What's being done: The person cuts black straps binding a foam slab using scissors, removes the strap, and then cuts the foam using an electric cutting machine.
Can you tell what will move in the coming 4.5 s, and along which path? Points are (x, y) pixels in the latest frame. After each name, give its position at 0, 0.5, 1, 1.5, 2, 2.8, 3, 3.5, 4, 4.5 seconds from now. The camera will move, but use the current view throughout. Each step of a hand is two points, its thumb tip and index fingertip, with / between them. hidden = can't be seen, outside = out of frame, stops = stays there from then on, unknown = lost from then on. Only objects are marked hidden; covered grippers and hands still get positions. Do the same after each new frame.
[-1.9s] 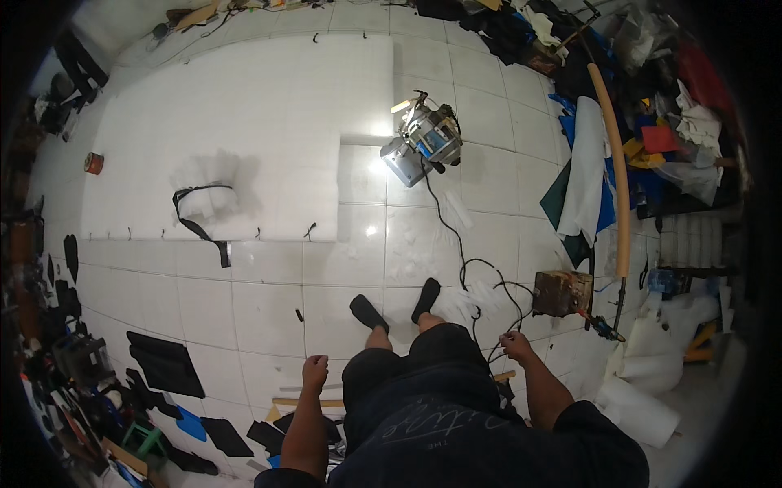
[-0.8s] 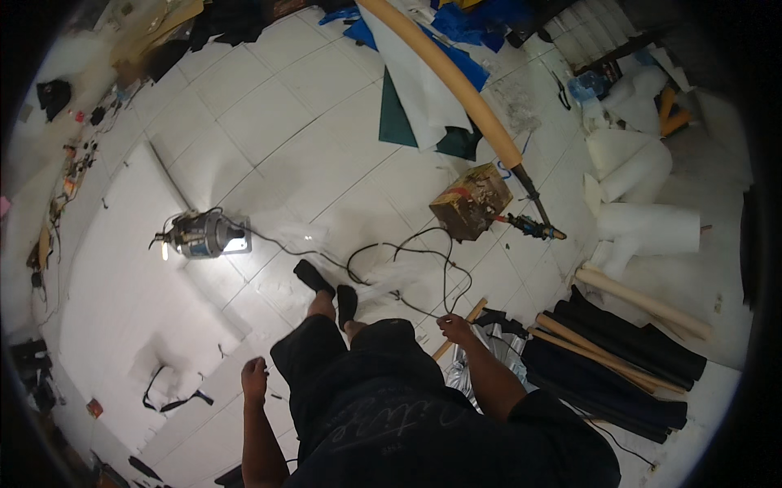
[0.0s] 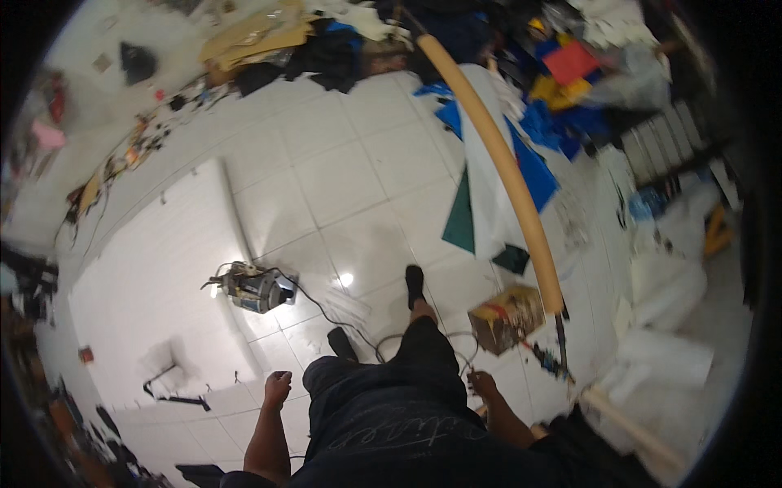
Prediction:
narrow black fabric strap: hidden hidden hidden hidden (93, 199) (93, 199) (93, 199) (93, 199) (100, 203) (78, 173)
left hand: (288, 372)/(290, 375) (328, 322)/(331, 324) (326, 270)/(328, 282) (289, 195)/(296, 206) (236, 169)/(245, 174) (133, 159)/(140, 160) (116, 171)/(122, 172) (132, 151)/(139, 147) (134, 122)/(140, 115) (100, 150)/(102, 158)
right hand: (467, 373)/(465, 378) (468, 224)/(472, 225) (447, 172)/(452, 175) (390, 84)/(389, 84) (228, 58)/(232, 59) (125, 120)/(130, 117) (107, 140)/(110, 138) (104, 172)/(105, 171) (104, 189)/(104, 190) (91, 168)/(92, 172)

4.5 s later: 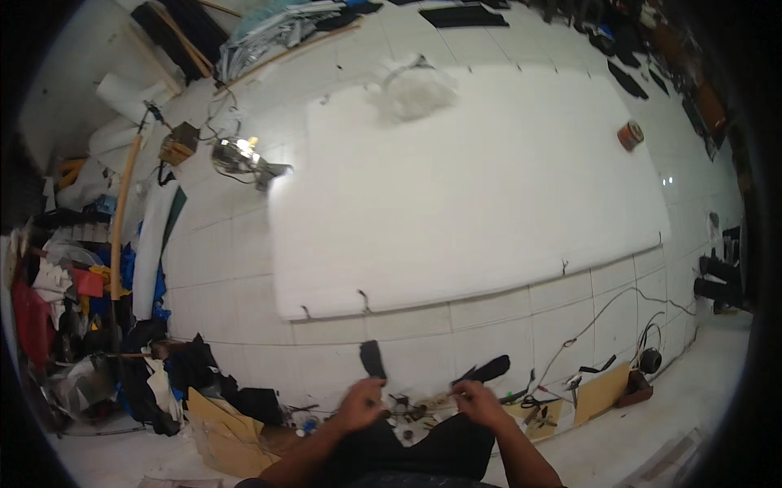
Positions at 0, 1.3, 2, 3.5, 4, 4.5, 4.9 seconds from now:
narrow black fabric strap: (457, 390) (116, 268) (126, 173) (136, 194) (195, 280) (254, 289) hidden
left hand: (383, 406)/(383, 387) (125, 275)/(130, 276) (109, 181)/(110, 184) (131, 242)/(136, 243) (191, 273)/(196, 270) (236, 281)/(237, 281) (265, 321)/(259, 313)
right hand: (456, 397)/(459, 390) (128, 286)/(135, 271) (139, 170)/(146, 175) (130, 254)/(133, 256) (175, 356)/(179, 362) (278, 414)/(279, 416) (419, 410)/(415, 413)

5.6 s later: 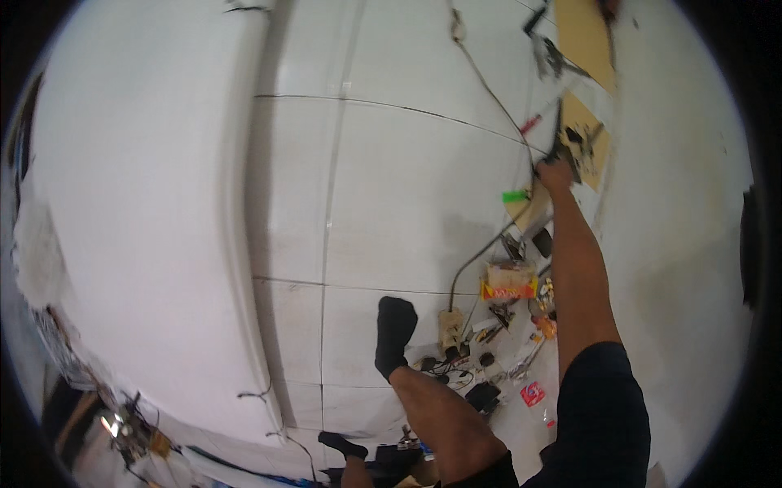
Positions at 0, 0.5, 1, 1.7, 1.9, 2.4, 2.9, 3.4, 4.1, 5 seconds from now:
large black scissors: (560, 138) (616, 268) outside outside outside outside (117, 467) (74, 418) (28, 324) (48, 326)
narrow black fabric strap: hidden (330, 443) outside outside outside outside (105, 454) hidden (11, 230) (16, 222)
left hand: outside outside outside outside outside outside (85, 439)/(86, 437) (36, 372)/(37, 370) (19, 249)/(15, 236) (22, 239)/(22, 235)
right hand: (538, 160)/(550, 163) (602, 281)/(615, 277) outside outside outside (160, 484)/(173, 485) (123, 465)/(133, 465) (78, 420)/(89, 420) (33, 327)/(40, 336) (43, 330)/(49, 337)

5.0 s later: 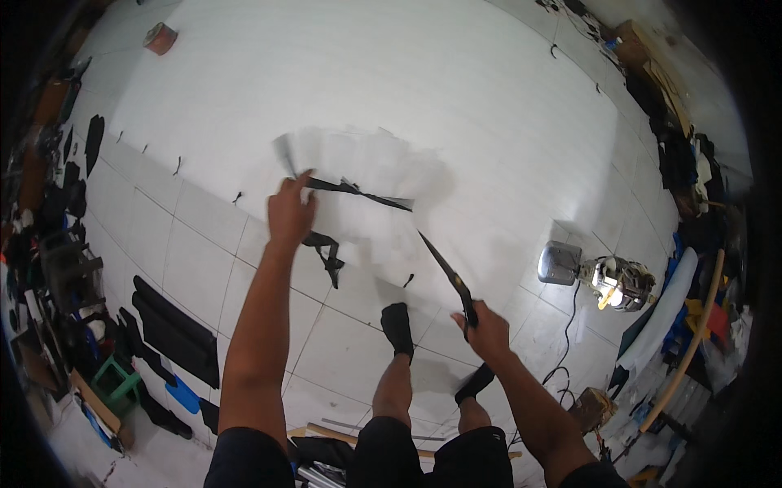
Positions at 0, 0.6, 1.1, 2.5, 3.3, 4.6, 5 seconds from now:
large black scissors: (457, 284) (483, 363) (523, 376) (473, 251) (507, 313) stops
narrow black fabric strap: (287, 159) (270, 252) (249, 431) (463, 268) (497, 290) (477, 296) (470, 321)
wide black fabric strap: (318, 238) (316, 255) (308, 407) (426, 303) (456, 310) (450, 312) (457, 319)
tied bundle of white foam pieces: (354, 195) (326, 221) (282, 386) hidden hidden hidden hidden
left hand: (310, 194)/(310, 171) (288, 271)/(287, 262) (246, 435)/(241, 431) (465, 289)/(458, 284) (505, 290)/(493, 289) (486, 287)/(480, 281) (483, 295)/(480, 288)
right hand: (454, 317)/(471, 312) (481, 391)/(493, 391) (518, 405)/(527, 405) (479, 278)/(482, 263) (517, 275)/(517, 266) (477, 300)/(479, 298) (489, 303)/(487, 296)

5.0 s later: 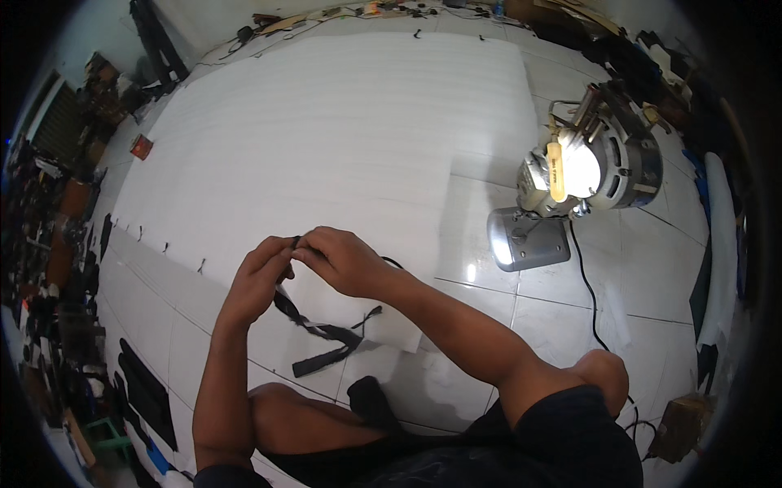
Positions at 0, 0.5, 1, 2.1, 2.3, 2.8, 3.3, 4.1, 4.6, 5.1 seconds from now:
narrow black fabric strap: (291, 300) (306, 265) (308, 246) (303, 302) (306, 303) (294, 319) (240, 280) (166, 202) (241, 196) (246, 205)
wide black fabric strap: (334, 333) (334, 324) (331, 319) (340, 318) (339, 323) (336, 334) (285, 270) (320, 96) (379, 100) (386, 104)
left hand: (292, 251)/(301, 250) (309, 260)/(314, 264) (300, 249)/(307, 248) (302, 243)/(309, 243) (303, 248)/(309, 251) (281, 249)/(278, 252) (227, 225)/(230, 233) (147, 239)/(151, 243) (224, 219)/(223, 224) (249, 223)/(234, 209)
right hand: (299, 257)/(305, 254) (313, 244)/(304, 240) (310, 249)/(298, 235) (321, 237)/(315, 233) (319, 252)/(313, 247) (325, 232)/(332, 231) (269, 285)/(265, 291) (406, 42)/(413, 40) (426, 43)/(431, 33) (289, 128)/(299, 126)

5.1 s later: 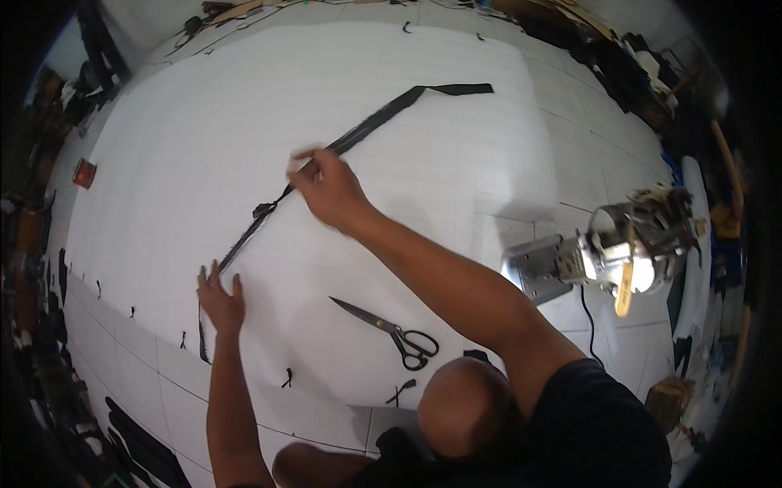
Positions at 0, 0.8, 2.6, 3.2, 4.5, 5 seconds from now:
electric cutting machine: (623, 246) (623, 246) (674, 220) (651, 237) (650, 249) (644, 253)
left hand: (233, 279)/(211, 263) (330, 294)/(318, 273) (507, 182)/(505, 158) (548, 205)/(547, 175) (559, 224)/(560, 191) (559, 233)/(561, 200)
right hand: (288, 176)/(299, 167) (624, 306)/(634, 284) (629, 261)/(634, 245) (609, 280)/(611, 274) (601, 281)/(600, 286) (593, 278)/(592, 288)

